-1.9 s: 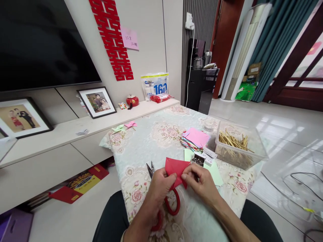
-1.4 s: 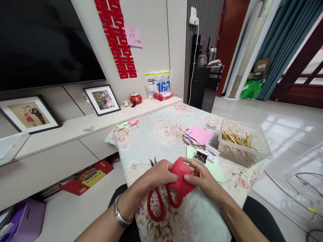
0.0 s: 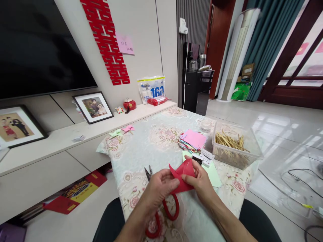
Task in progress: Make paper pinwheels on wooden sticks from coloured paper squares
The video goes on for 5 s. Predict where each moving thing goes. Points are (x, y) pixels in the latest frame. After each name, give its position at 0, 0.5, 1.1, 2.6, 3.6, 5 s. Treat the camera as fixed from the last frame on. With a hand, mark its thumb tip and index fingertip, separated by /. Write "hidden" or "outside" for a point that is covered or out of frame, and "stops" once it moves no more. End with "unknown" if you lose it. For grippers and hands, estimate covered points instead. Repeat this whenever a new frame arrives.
red paper pinwheel: (182, 177) (181, 178) (166, 175) (173, 179) (175, 191) (179, 179)
left hand: (181, 181)/(180, 173) (180, 178)/(179, 180) (168, 172)/(167, 175) (177, 180)/(176, 181) unknown
right hand: (182, 176)/(184, 156) (179, 175)/(182, 160) (180, 183)/(173, 184) (177, 184)/(182, 189) (181, 181)/(178, 164) (180, 180)/(180, 160)

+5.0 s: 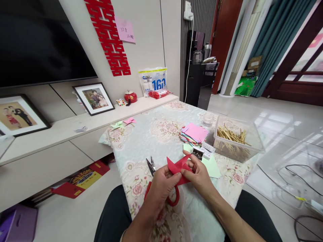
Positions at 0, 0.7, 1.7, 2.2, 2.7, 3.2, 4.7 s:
red paper pinwheel: (180, 169) (166, 168) (172, 170) (172, 173) (172, 173) (173, 172) (175, 168)
left hand: (185, 173)/(184, 169) (168, 166)/(167, 168) (171, 174)/(172, 173) (173, 175)/(174, 175) (174, 177)/(173, 177) (173, 178)/(173, 178) (179, 170)/(177, 173)
right hand: (181, 170)/(182, 152) (185, 165)/(181, 161) (176, 177)/(178, 181) (180, 180)/(182, 183) (182, 181)/(183, 183) (180, 180)/(182, 184) (184, 167)/(182, 153)

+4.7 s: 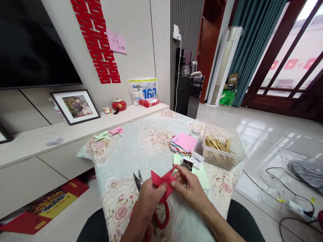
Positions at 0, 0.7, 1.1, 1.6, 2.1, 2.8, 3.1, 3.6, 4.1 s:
red paper pinwheel: (165, 182) (159, 163) (159, 163) (160, 163) (159, 163) (159, 164) (159, 164) (161, 165) (163, 166)
small metal thumbtack: hidden hidden hidden hidden (183, 158) (168, 165) (166, 165) stops
left hand: (169, 184)/(167, 188) (162, 162)/(162, 165) stops
right hand: (174, 181)/(172, 165) (189, 164)/(188, 168) (188, 161)/(187, 166) (188, 162)/(188, 166) (184, 156)/(187, 162) (168, 165)/(168, 167) (167, 165)/(168, 170) (170, 163)/(168, 168) (167, 165)/(167, 169)

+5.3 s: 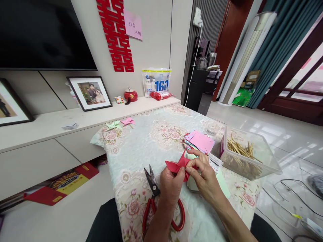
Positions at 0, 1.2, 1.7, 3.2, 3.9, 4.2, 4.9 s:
left hand: (184, 166)/(186, 164) (187, 167)/(189, 164) (186, 167)/(184, 167) (188, 166)/(185, 166) (187, 164)/(184, 162) (187, 165)/(184, 163) (181, 166)/(179, 163)
right hand: (188, 165)/(187, 171) (188, 165)/(189, 150) (187, 165)/(188, 152) (230, 141)/(225, 140) (229, 141)/(231, 141) (237, 135)/(238, 138) (181, 145)/(181, 148)

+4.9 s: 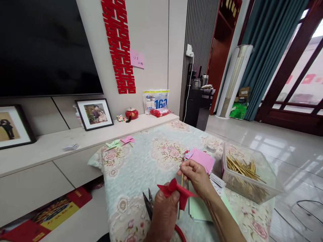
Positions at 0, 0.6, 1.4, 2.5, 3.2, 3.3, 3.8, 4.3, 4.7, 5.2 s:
red paper pinwheel: (175, 191) (176, 187) (200, 198) (212, 223) (186, 209) (179, 203) (177, 205) (179, 204) (179, 203) (180, 202)
thin wooden stick: (181, 188) (177, 191) (172, 194) (183, 192) (167, 186) (167, 187) (168, 188) (173, 191) stops
left hand: (181, 190)/(180, 186) (180, 185)/(177, 184) (163, 184)/(176, 187) (178, 179)/(181, 177) (169, 185)/(170, 190) (169, 185)/(169, 191) (171, 190)/(172, 188) (172, 193)/(174, 192) (173, 193)/(176, 193) (173, 193)/(177, 194)
right hand: (181, 166)/(182, 168) (179, 187)/(180, 185) (198, 201)/(200, 197) (203, 225)/(206, 236) (180, 202)/(179, 210) (174, 198)/(173, 204) (173, 197)/(173, 201) (175, 196)/(175, 199) (176, 194)/(176, 198) (177, 193)/(176, 196)

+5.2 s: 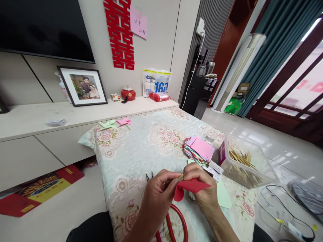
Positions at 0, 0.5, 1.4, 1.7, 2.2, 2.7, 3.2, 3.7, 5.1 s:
red paper pinwheel: (188, 187) (187, 187) (187, 187) (188, 188) (187, 189) (187, 188) (188, 189) (191, 188) (194, 191)
thin wooden stick: (180, 177) (180, 177) (181, 178) (180, 178) (181, 179) (180, 179) (182, 179) (183, 180) (185, 183)
left hand: (181, 179)/(185, 180) (182, 179)/(184, 179) (183, 181)/(183, 179) (183, 181)/(183, 181) (183, 181)/(183, 183) (180, 181)/(182, 182) (177, 182)/(184, 181) (176, 184)/(186, 182) (175, 195)/(186, 185)

